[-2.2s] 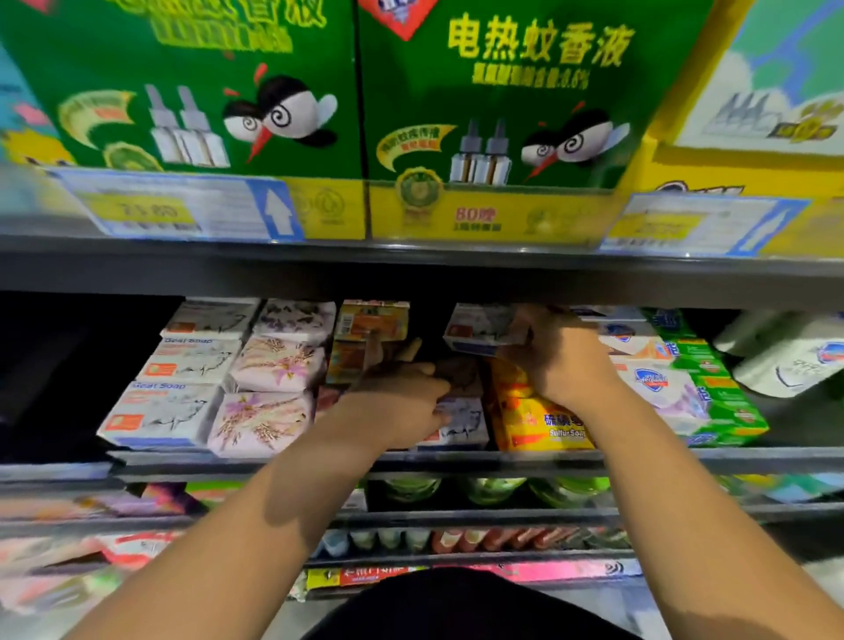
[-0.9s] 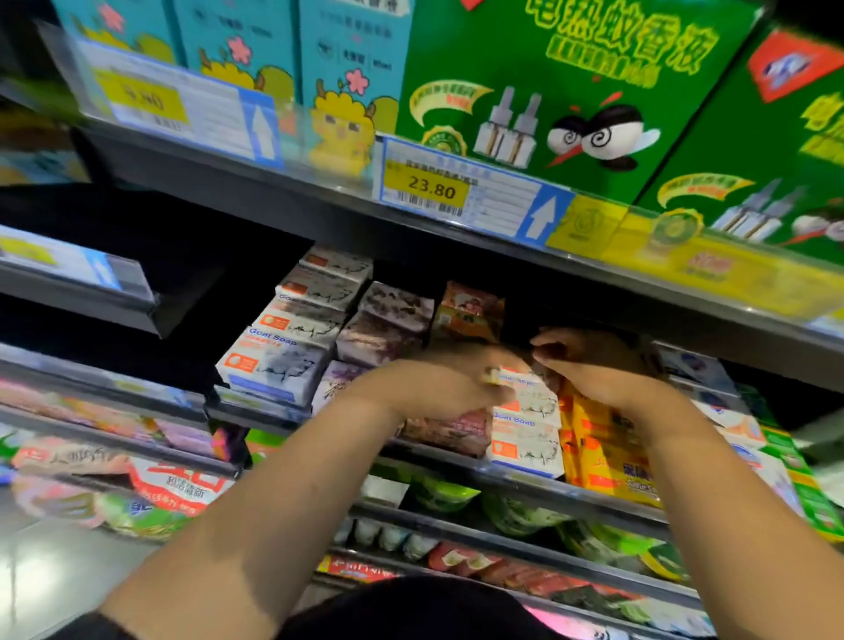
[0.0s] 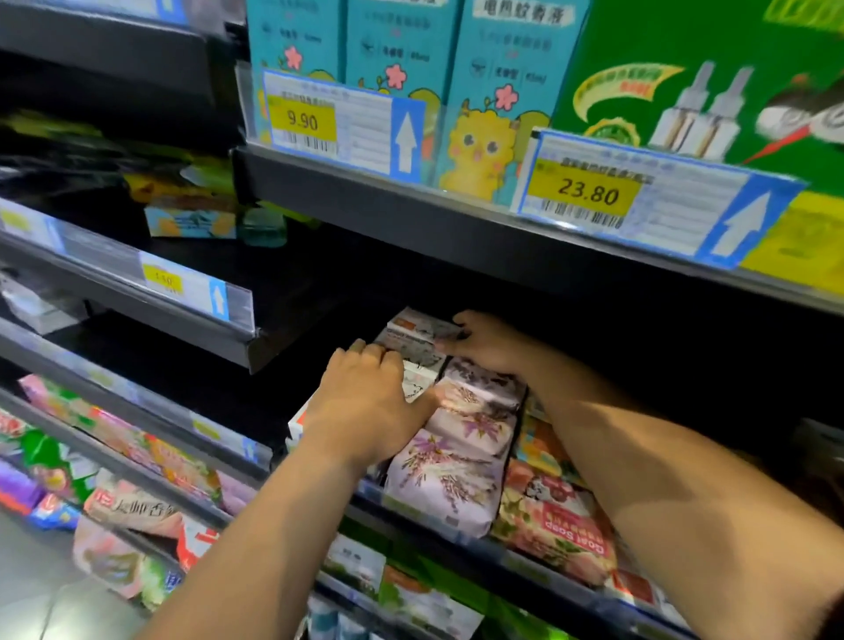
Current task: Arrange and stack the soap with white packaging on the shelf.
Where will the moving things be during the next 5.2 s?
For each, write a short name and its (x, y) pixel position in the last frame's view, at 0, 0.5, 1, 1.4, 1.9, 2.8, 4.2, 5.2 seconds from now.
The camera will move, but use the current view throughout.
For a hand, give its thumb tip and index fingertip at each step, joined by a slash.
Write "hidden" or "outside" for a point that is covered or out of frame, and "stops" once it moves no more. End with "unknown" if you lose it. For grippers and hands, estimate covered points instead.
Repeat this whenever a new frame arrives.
white Goat Soap box: (423, 326) (424, 327) (425, 322) (433, 317) (453, 292) (673, 428) (646, 443) hidden
white Goat Soap box: (409, 350) (409, 350) (414, 353) (416, 351) (414, 331) (631, 421) (664, 410) (668, 423)
left hand: (442, 387)/(394, 366) (392, 336)/(366, 328) (427, 345)/(392, 350) (418, 355)/(402, 343) (412, 332)/(410, 305) (632, 416)/(611, 388) (646, 409)/(626, 374) (561, 425)/(576, 408)
right hand: (435, 345)/(452, 320) (436, 352)/(443, 325) (442, 343)/(444, 307) (446, 335)/(451, 303) (472, 295)/(480, 295) (689, 430)/(686, 404) (676, 440)/(682, 393) (667, 416)/(664, 388)

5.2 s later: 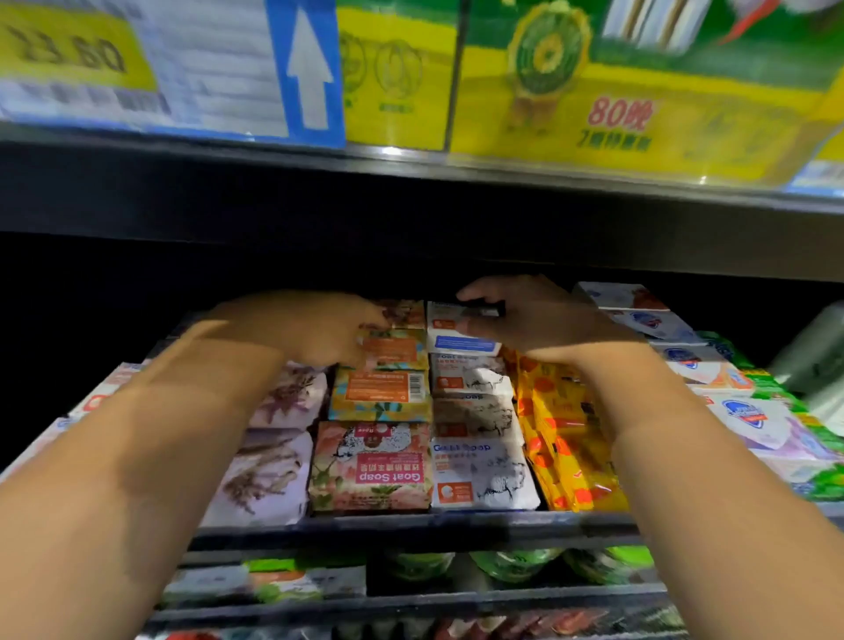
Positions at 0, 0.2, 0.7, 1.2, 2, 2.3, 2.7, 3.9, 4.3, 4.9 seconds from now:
white Goat Soap box: (158, 397) (158, 397) (158, 397) (158, 397) (117, 384) (103, 351) (341, 333) (463, 475) stops
white Goat Soap box: (94, 468) (94, 468) (94, 468) (78, 469) (101, 462) (43, 483) (42, 464) (456, 380) (478, 381) (468, 404)
left hand: (373, 365)/(389, 341) (309, 362)/(321, 324) (113, 416)/(123, 408) (100, 461)/(51, 477) (84, 448)/(47, 410) (19, 451)/(40, 426) (5, 453)/outside (450, 341)/(426, 338) (464, 349)/(439, 337) (296, 446)/(265, 404)
right hand: (463, 320)/(460, 294) (391, 331)/(392, 309) (165, 384)/(182, 342) (161, 428)/(189, 376) (113, 371)/(141, 367) (111, 347)/(90, 316) (343, 325)/(346, 316) (495, 411)/(480, 355) (528, 419)/(511, 355) (464, 397)/(467, 383)

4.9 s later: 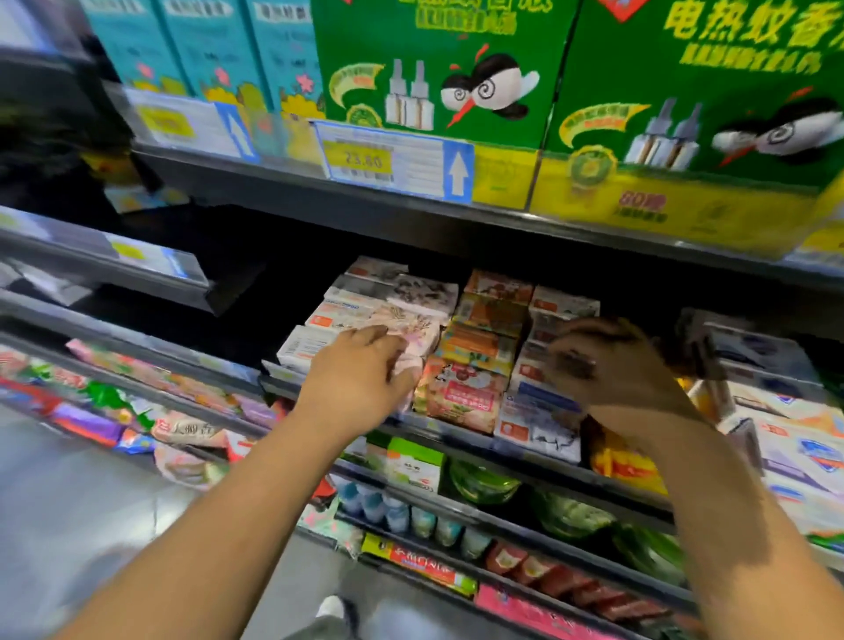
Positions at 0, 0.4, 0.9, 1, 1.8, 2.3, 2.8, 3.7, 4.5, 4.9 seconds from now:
white Goat Soap box: (377, 269) (377, 269) (377, 269) (377, 269) (368, 270) (363, 269) (365, 271) (406, 230) (572, 417) (549, 420)
white Goat Soap box: (360, 289) (360, 289) (360, 289) (360, 289) (349, 290) (352, 291) (350, 287) (342, 260) (508, 338) (535, 344)
left hand: (414, 366)/(400, 335) (342, 346)/(332, 333) (335, 326)/(334, 327) (336, 322)/(336, 323) (359, 290)/(349, 299) (357, 291)/(345, 297) (373, 298)/(349, 280) (341, 271)/(306, 243) (511, 335)/(484, 305) (544, 341)/(516, 305)
right hand: (539, 367)/(546, 358) (393, 306)/(400, 287) (361, 289)/(380, 247) (362, 291)/(384, 249) (378, 294)/(379, 256) (373, 285)/(376, 270) (374, 290)/(378, 271) (426, 226)/(432, 234) (594, 403)/(604, 403) (548, 436)/(593, 410)

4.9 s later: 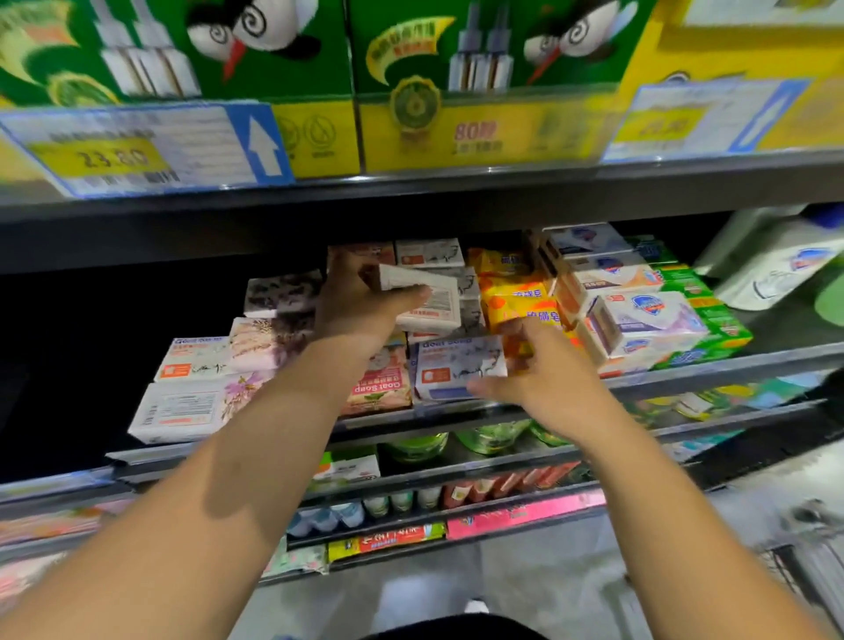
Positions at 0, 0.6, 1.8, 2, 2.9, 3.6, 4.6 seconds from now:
white Goat Soap box: (421, 298) (439, 303) (441, 268) (437, 269) (444, 262) stops
white Goat Soap box: (194, 358) (194, 358) (194, 358) (194, 358) (172, 358) (188, 357) (169, 308)
white Goat Soap box: (178, 410) (178, 410) (178, 410) (178, 410) (171, 406) (157, 409) (103, 381)
left hand: (428, 293)/(389, 267) (443, 287)/(397, 263) (399, 334)/(383, 293) (350, 326)/(350, 314) (198, 406)/(181, 387) (186, 399)/(174, 386) (115, 381)/(107, 376)
right hand: (464, 380)/(492, 338) (453, 333)/(470, 292) (448, 301)/(442, 275) (425, 302)/(431, 278) (165, 342)/(175, 330) (213, 380)/(190, 352) (140, 337)/(185, 321)

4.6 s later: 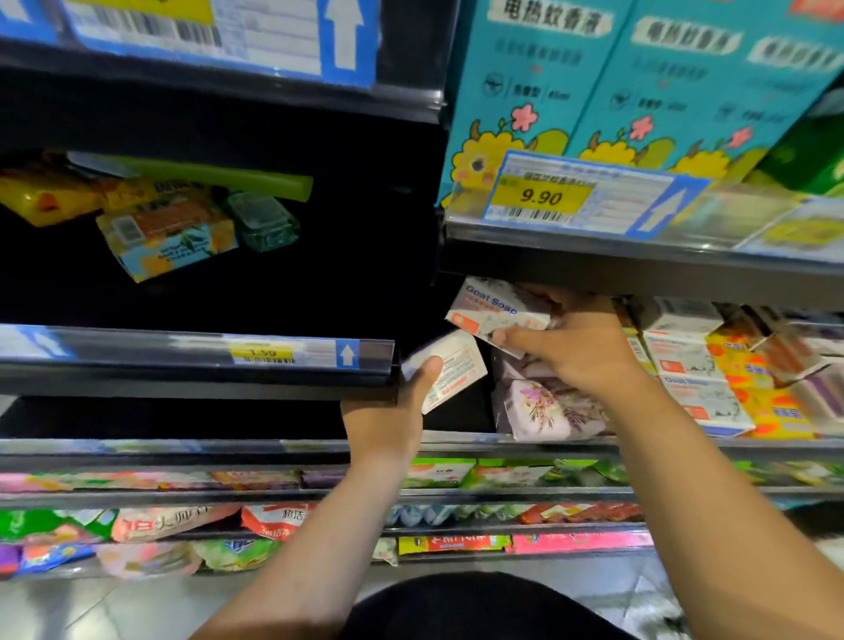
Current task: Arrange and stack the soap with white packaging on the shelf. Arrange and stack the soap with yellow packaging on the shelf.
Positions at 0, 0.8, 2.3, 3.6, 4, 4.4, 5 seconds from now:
white Goat Soap box: (497, 314) (603, 318) (789, 413) (728, 393) stops
white Goat Soap box: (444, 369) (522, 342) (701, 346) (693, 344) stops
yellow sulfur soap packet: (774, 413) (774, 413) (774, 413) (774, 413) (774, 413) (780, 416) outside
left hand: (437, 370)/(407, 361) (497, 335)/(480, 334) (691, 365)/(679, 332) (748, 343)/(698, 317) (729, 335)/(703, 302) (753, 350)/(719, 306) (815, 405)/outside
right hand: (489, 337)/(509, 328) (596, 317)/(609, 308) (801, 435)/(808, 388) (817, 412)/(804, 406) (790, 424)/(770, 400) (800, 429)/(786, 400) outside

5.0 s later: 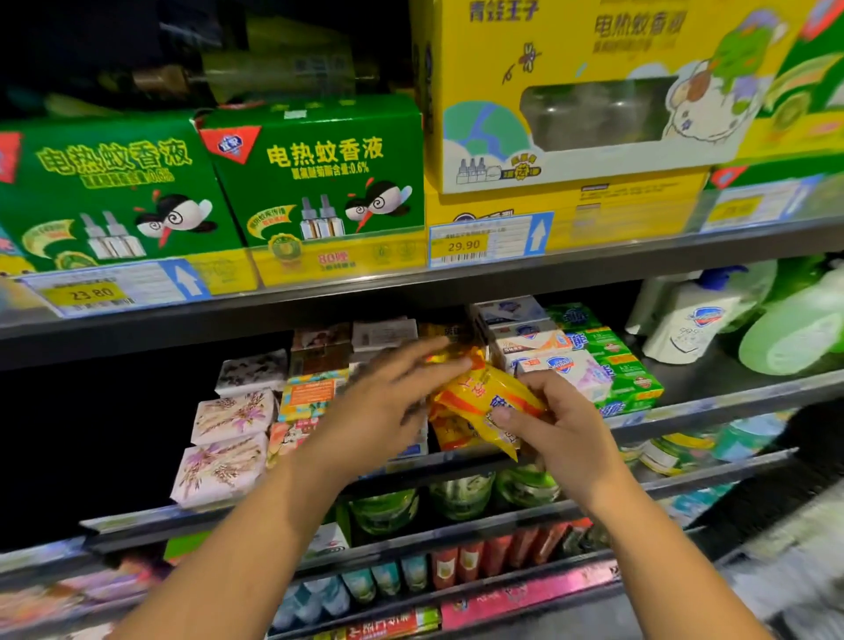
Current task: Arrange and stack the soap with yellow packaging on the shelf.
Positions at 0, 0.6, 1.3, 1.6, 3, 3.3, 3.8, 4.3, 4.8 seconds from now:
yellow sulfur soap packet: (488, 402) (444, 436) (299, 465) (177, 484) (109, 455) (111, 454) (138, 462) (136, 475) (139, 485)
left hand: (428, 406)/(472, 359) (429, 448)/(419, 399) (275, 460)/(274, 437) (197, 489)/(166, 428) (106, 460)/(114, 432) (147, 499)/(132, 417) (141, 478)/(142, 437) (158, 474)/(160, 447) (140, 484)/(163, 464)
right hand: (492, 411)/(504, 398) (475, 431)/(478, 414) (329, 468)/(324, 416) (188, 535)/(182, 465) (147, 473)/(160, 446) (143, 447)/(167, 433) (173, 456)/(207, 416) (155, 494)/(199, 418) (147, 491)/(201, 427)

